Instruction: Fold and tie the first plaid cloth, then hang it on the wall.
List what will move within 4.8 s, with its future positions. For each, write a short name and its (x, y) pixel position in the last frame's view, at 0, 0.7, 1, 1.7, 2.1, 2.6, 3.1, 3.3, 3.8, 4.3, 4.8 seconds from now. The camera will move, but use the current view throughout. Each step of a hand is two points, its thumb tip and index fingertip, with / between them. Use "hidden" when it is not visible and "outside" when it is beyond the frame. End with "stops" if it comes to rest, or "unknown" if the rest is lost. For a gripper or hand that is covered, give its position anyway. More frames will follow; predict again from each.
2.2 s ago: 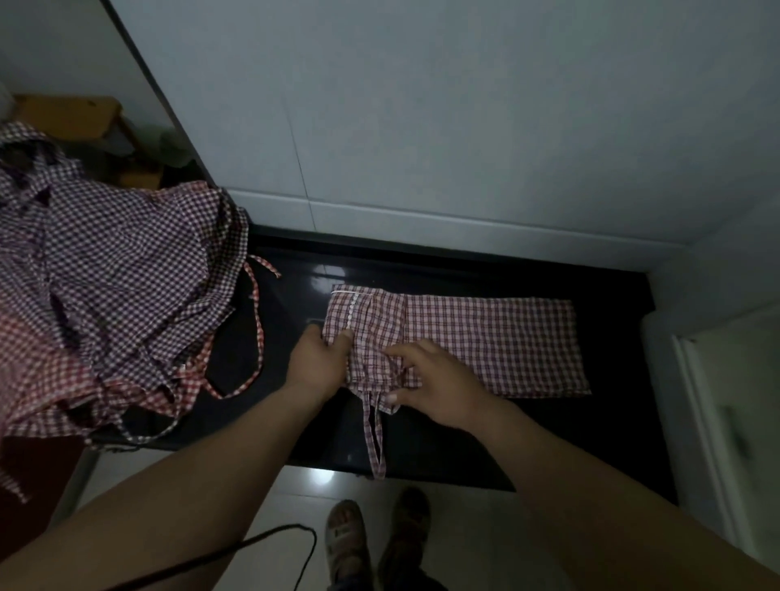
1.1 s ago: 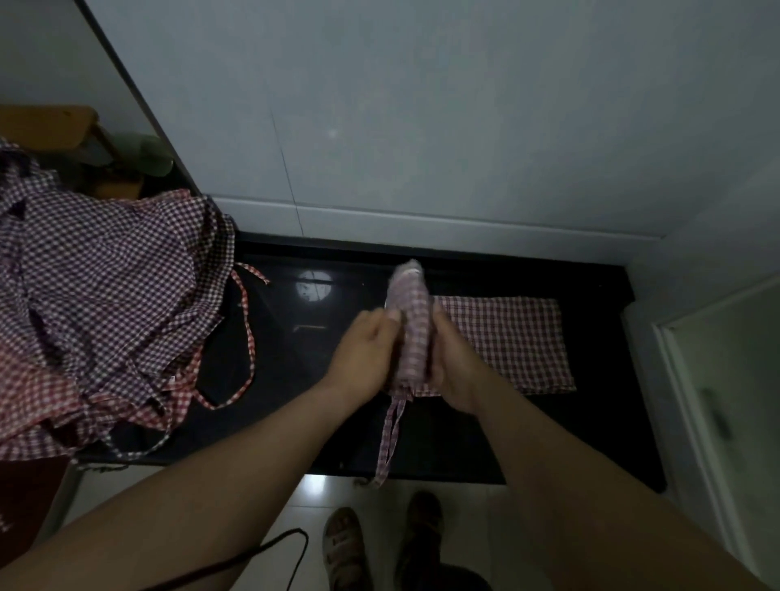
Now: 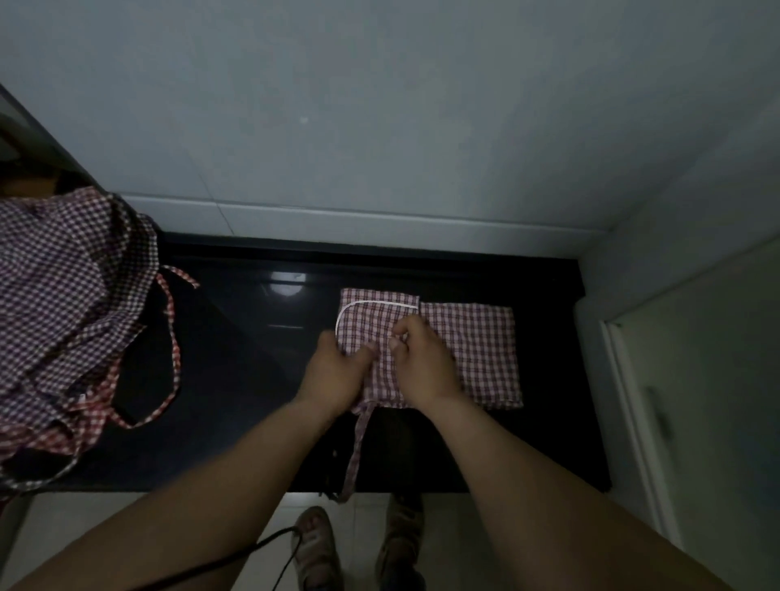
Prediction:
red and white plaid cloth with ties: (414, 350) (449, 381) (452, 383) (409, 367) (408, 369) (385, 373) (390, 355) (386, 359) (381, 355) (392, 352) (382, 373)
left hand: (371, 344)/(357, 341) (426, 383)/(423, 347) (437, 356)/(409, 339) (426, 372)/(431, 326) (422, 375)/(412, 322) (387, 366)/(388, 319) (392, 341)/(390, 300) (377, 332)/(373, 297) (349, 361)/(336, 341) (369, 405)/(368, 416) (379, 431)/(377, 442)
right hand: (395, 338)/(394, 338) (448, 372)/(444, 365) (471, 372)/(468, 366) (438, 361)/(439, 342) (416, 344)/(421, 326) (401, 341)/(397, 331) (386, 328)/(389, 298) (390, 334)/(389, 302) (385, 328)/(386, 293) (405, 431)/(414, 444) (363, 476)/(361, 475)

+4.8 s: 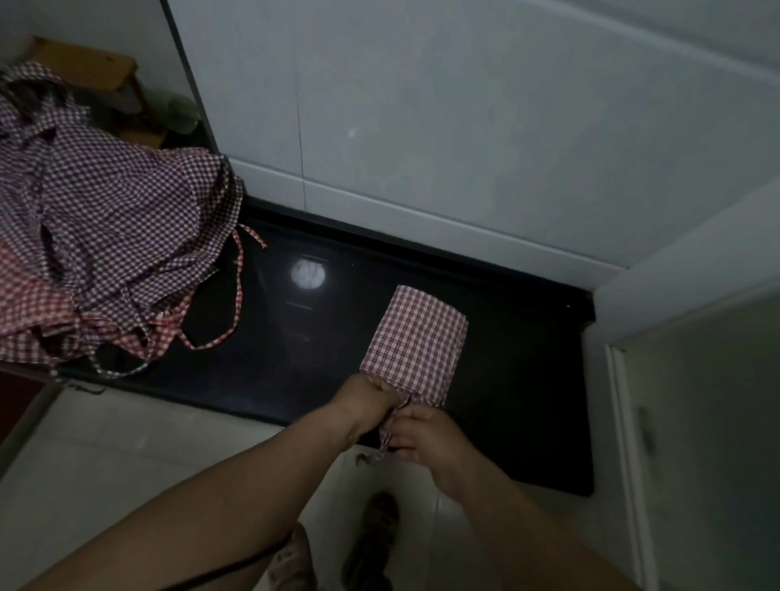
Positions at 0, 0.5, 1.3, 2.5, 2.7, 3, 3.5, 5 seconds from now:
red and white plaid cloth with ties: (416, 346) (409, 345) (418, 347) (388, 294) (387, 352) (387, 354) (377, 357) (365, 357)
left hand: (403, 395)/(400, 404) (365, 386)/(365, 363) (410, 373)/(387, 365) (374, 314)/(379, 303) (403, 377)/(383, 359) (416, 361)/(411, 314) (426, 363)/(425, 314) (291, 326)/(294, 334)
right hand: (386, 428)/(384, 427) (388, 441)/(396, 419) (441, 317)/(440, 316) (446, 306)/(428, 289) (442, 363)/(431, 357) (444, 389)/(449, 385) (451, 345)/(451, 361) (357, 324)/(358, 341)

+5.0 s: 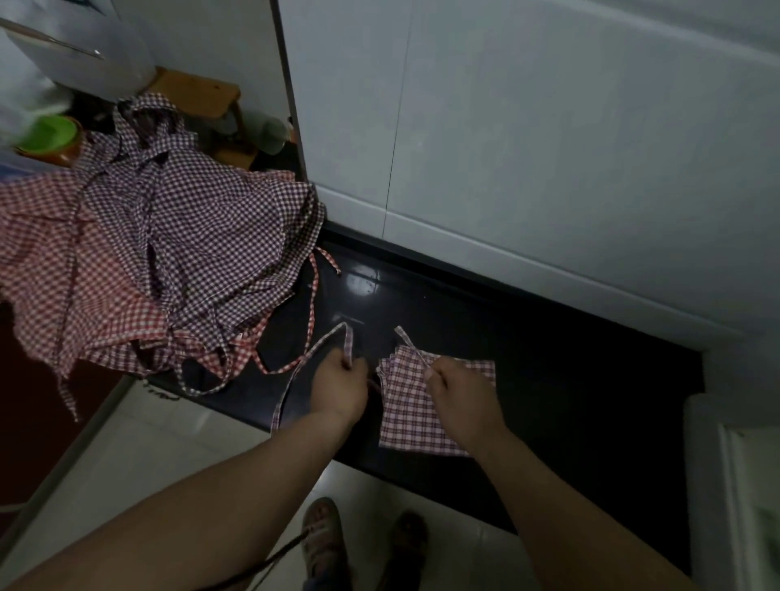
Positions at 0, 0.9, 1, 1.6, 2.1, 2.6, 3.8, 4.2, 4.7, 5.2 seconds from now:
red and white plaid cloth with ties: (434, 403) (444, 413) (441, 412) (440, 407) (441, 402) (445, 408) (458, 411) (458, 414) (453, 415) (446, 417)
left hand: (360, 360)/(363, 369) (505, 360)/(496, 371) (508, 363)/(510, 367) (431, 365)/(427, 363) (429, 374)/(422, 361) (428, 378)/(427, 379) (440, 370)/(434, 385) (459, 398)/(440, 402) (452, 388)/(433, 412) (446, 368)/(432, 382)
right hand: (429, 367)/(429, 386) (431, 377)/(429, 367) (421, 378)/(424, 363) (435, 366)/(430, 387) (435, 368)/(433, 377) (441, 373)/(435, 372) (493, 401)/(489, 402) (461, 386)/(461, 392) (450, 398)/(447, 403) (437, 397)/(434, 407)

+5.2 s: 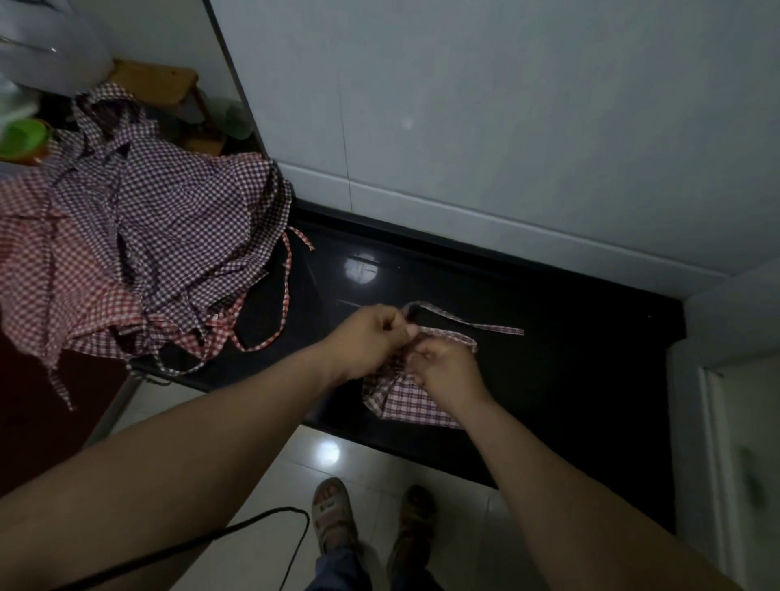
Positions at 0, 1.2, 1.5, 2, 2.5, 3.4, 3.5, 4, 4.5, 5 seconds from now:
left hand: (414, 330)/(400, 345) (404, 371)/(398, 365) (413, 361)/(403, 363) (417, 355)/(416, 340) (417, 358)/(420, 346) (387, 338)/(388, 320) (389, 346)/(377, 327) (417, 336)/(402, 342) (422, 329)/(413, 334) (400, 317)/(398, 325)
right hand: (410, 360)/(406, 370) (414, 360)/(409, 357) (415, 360)/(409, 356) (420, 350)/(411, 350) (424, 351)/(417, 356) (432, 355)/(425, 359) (430, 354)/(423, 359) (433, 357)/(424, 361) (433, 366)/(424, 371) (437, 381)/(446, 398)

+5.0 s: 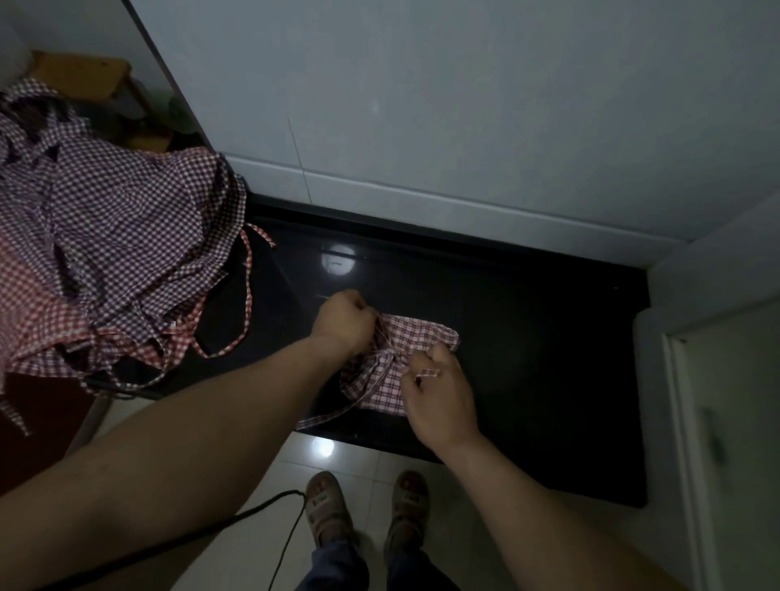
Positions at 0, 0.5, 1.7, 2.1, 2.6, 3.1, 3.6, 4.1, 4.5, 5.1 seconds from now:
red and white plaid cloth with ties: (396, 366) (394, 368) (391, 375) (385, 364) (299, 307) (240, 217) outside outside outside hidden
left hand: (368, 310)/(366, 319) (363, 301)/(360, 323) (354, 318)/(352, 326) (362, 314)/(357, 317) (337, 232)/(330, 232) outside outside unknown
right hand: (409, 372)/(418, 388) (401, 377)/(407, 382) (370, 353)/(385, 319) (386, 325)/(388, 337) (307, 278)/(313, 254) (245, 101)/(234, 75) outside unknown

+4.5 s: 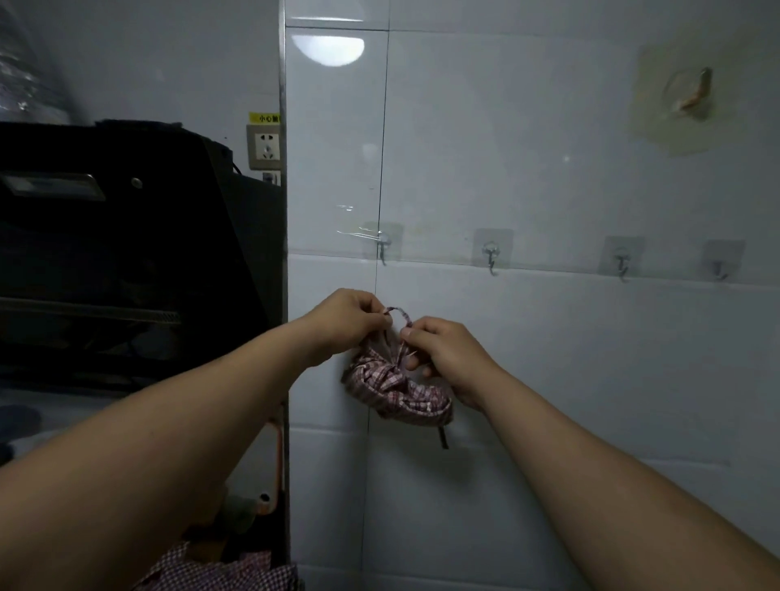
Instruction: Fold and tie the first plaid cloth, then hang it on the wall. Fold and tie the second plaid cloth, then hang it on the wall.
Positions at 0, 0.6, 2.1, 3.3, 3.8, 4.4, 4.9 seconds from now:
red and white plaid cloth with ties: (395, 388) (382, 335) (388, 349) (380, 360) (382, 354) (380, 363) (380, 363)
left hand: (384, 319)/(382, 328) (370, 252)/(369, 266) (359, 276)/(383, 313) (354, 369)/(327, 351) (361, 387)/(365, 353) (287, 473)/(293, 457) (130, 571)/(123, 582)
right hand: (403, 332)/(403, 344) (389, 261)/(389, 274) (391, 283)/(396, 318) (406, 375)/(437, 324) (393, 386)/(388, 355) (342, 470)/(337, 458) outside

